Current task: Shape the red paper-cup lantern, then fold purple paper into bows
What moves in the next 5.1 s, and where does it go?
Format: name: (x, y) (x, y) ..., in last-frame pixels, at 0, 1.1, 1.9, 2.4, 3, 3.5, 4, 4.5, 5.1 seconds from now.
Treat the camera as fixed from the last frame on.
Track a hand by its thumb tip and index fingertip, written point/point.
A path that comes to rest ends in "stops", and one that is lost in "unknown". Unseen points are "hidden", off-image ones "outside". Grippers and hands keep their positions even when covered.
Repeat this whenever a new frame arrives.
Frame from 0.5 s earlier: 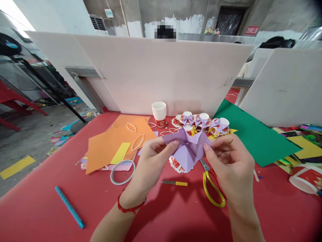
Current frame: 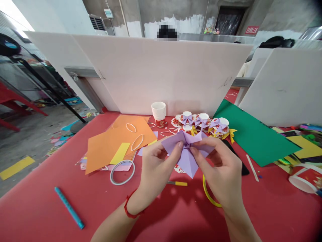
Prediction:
folded purple paper: (187, 148) (187, 149) (187, 148) (191, 146) (192, 151) (193, 154) (190, 148) (190, 148) (190, 152)
left hand: (182, 143)/(185, 152) (180, 140)/(182, 152) (185, 139)/(186, 146) (192, 146)/(188, 152) (189, 149)/(192, 150) (190, 148)/(188, 156) (188, 144)/(186, 148) (187, 145)/(187, 150) (194, 162)/(191, 160)
right hand: (193, 146)/(193, 146) (194, 148)/(195, 144) (192, 148)/(197, 142) (193, 145)/(201, 141) (191, 144)/(196, 140) (189, 146)/(189, 149) (186, 148)/(184, 146) (188, 149)/(183, 145) (186, 153)/(182, 146)

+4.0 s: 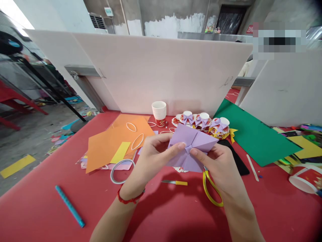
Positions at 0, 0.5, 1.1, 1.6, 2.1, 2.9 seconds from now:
left hand: (190, 143)/(187, 147) (189, 144)/(189, 149) (196, 161)/(192, 159) (191, 152)/(191, 147) (192, 153)/(187, 156) (188, 151)/(188, 151)
right hand: (187, 147)/(185, 145) (189, 148)/(184, 145) (187, 153)/(183, 146) (189, 146)/(191, 138) (190, 150)/(191, 143) (190, 154)/(187, 157)

